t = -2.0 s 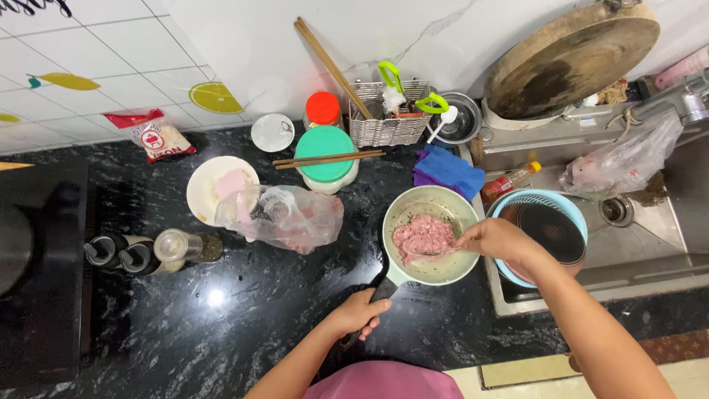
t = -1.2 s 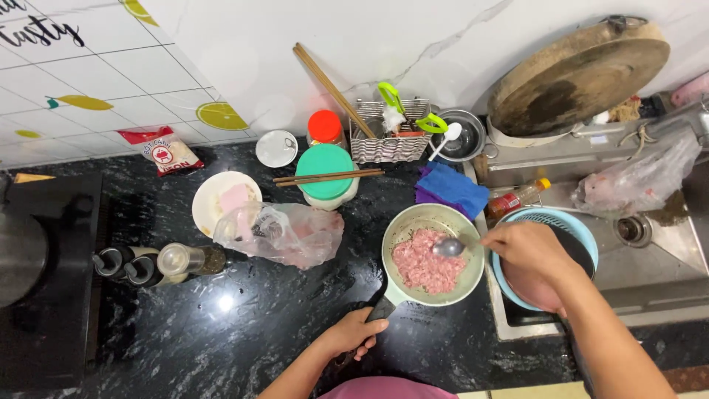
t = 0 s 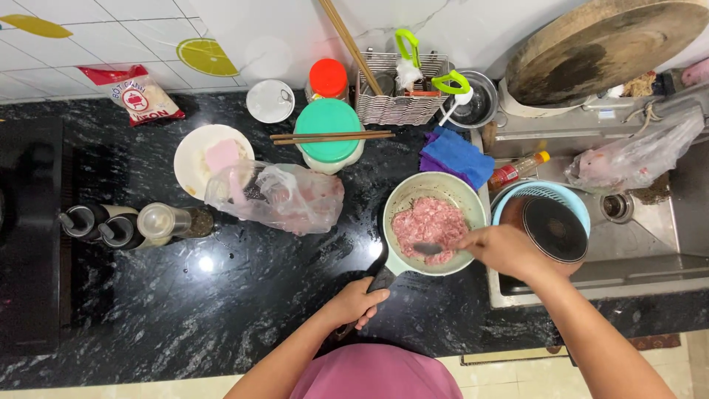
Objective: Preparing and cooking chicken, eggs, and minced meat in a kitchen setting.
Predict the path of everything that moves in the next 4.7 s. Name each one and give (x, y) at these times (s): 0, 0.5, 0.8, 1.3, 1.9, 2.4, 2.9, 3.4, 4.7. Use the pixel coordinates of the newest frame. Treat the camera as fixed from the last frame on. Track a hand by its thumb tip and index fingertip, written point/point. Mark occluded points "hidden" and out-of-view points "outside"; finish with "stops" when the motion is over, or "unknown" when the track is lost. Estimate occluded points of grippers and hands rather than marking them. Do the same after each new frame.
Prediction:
metal spoon: (439, 248) (467, 243) (461, 280) (447, 261) (453, 256) (475, 244) (443, 252) (465, 223) (428, 209)
left hand: (387, 293)/(381, 297) (383, 292)/(377, 297) (384, 290)/(377, 295) (387, 293)/(381, 297) (387, 293)/(382, 297) (390, 292)/(384, 296) (393, 293)/(387, 295) (389, 290)/(384, 294) (408, 292)/(403, 296)
right hand: (467, 254)/(458, 250) (505, 243)/(499, 237) (493, 278)/(487, 274) (475, 261)/(468, 254) (481, 259)/(475, 255) (507, 250)/(493, 242) (459, 257)/(454, 253) (493, 245)/(488, 235) (438, 240)/(439, 226)

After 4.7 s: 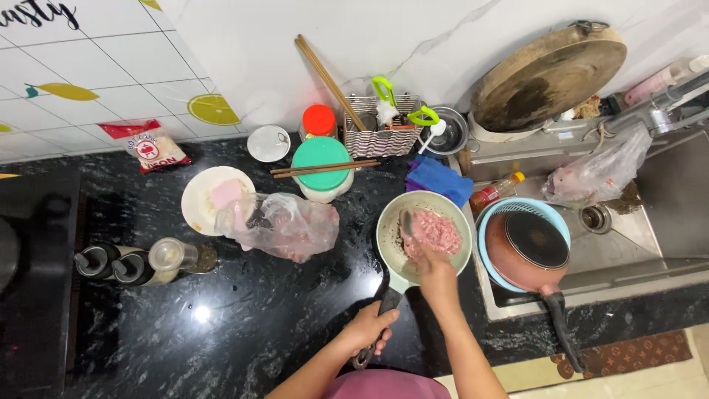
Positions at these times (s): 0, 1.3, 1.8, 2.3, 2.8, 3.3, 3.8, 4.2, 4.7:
pale green saucepan with minced meat: (423, 237) (421, 237) (429, 239) (429, 254) (428, 250) (416, 241) (417, 237) stops
metal spoon: (410, 229) (444, 239) (430, 258) (451, 227) (445, 269) (447, 234) (442, 268) (425, 252) (430, 258)
left hand: (398, 313)/(393, 318) (393, 308)/(388, 313) (387, 303)/(383, 307) (368, 301)/(358, 307) (367, 299)/(360, 304) (366, 295)/(359, 300) stops
right hand: (422, 258)/(422, 244) (463, 264)/(454, 254) (454, 281)/(443, 272) (475, 243)/(467, 233) (473, 301)/(460, 282) (466, 256)/(458, 244) (469, 289)/(456, 276) (445, 263)/(436, 257) (452, 267)/(440, 263)

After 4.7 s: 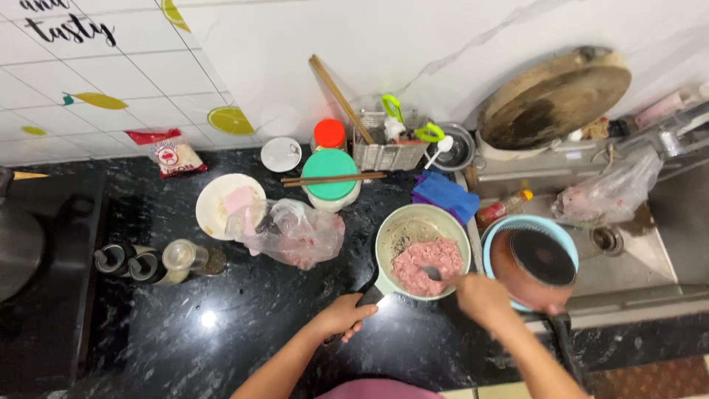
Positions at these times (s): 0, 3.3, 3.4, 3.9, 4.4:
pale green saucepan with minced meat: (422, 252) (371, 163) (371, 163) hidden hidden
pair of brown wooden chopsticks: (332, 178) (243, 102) (252, 94) (138, 133) outside
left hand: (377, 313)/(371, 317) (178, 308)/(184, 304) (173, 291)/(181, 285) (142, 276)/(152, 272) outside
right hand: (461, 285)/(448, 281) (316, 127)/(307, 106) (319, 128)/(307, 106) unknown

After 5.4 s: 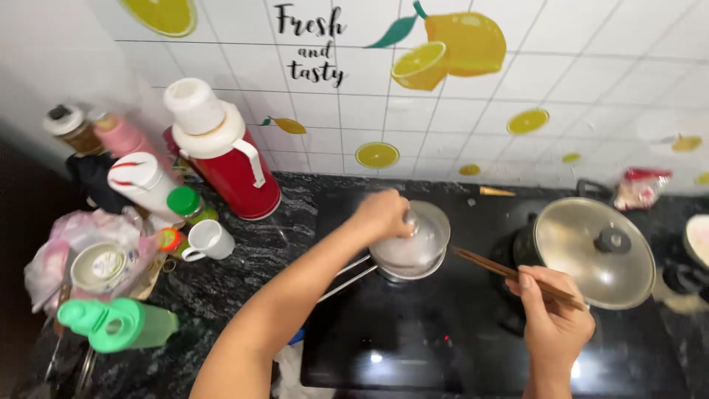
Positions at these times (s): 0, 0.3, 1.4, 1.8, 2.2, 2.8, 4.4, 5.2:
pair of brown wooden chopsticks: (518, 278) (489, 289) (450, 266) (445, 264) (448, 272) (443, 249) (460, 256) (477, 248)
small glass saucepan lid: (411, 234) (398, 213) (258, 264) (248, 256) (244, 271) stops
green shaker bottle: (127, 326) (127, 326) (127, 326) (127, 326) (127, 326) (127, 326) outside outside
left hand: (407, 236)/(400, 221) (395, 211)/(396, 211) (262, 284)/(271, 284) (262, 284)/(268, 281) (248, 307)/(254, 302) (164, 352)/(124, 346) outside/(312, 395) outside
right hand: (525, 278)/(524, 271) (497, 290)/(497, 284) (460, 260)/(454, 261) (462, 260)/(453, 258) (452, 268)/(443, 266) (445, 248)/(445, 244) (459, 252)/(460, 245) (483, 227)/(482, 226)

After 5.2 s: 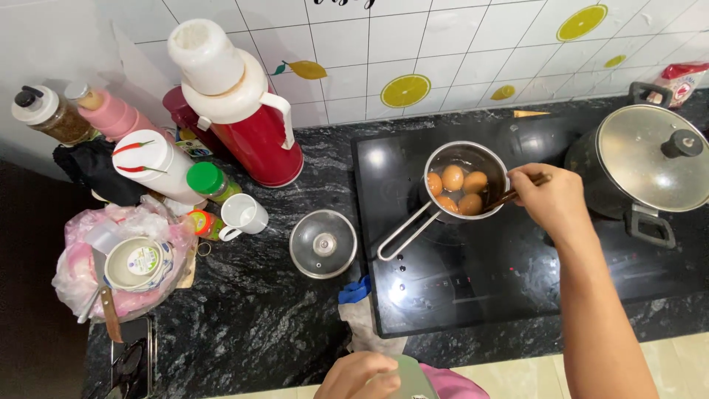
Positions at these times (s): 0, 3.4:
pair of brown wooden chopsticks: (512, 194) (506, 215)
green shaker bottle: (408, 380) (422, 376)
right hand: (517, 172)/(514, 171) (527, 194)/(514, 196)

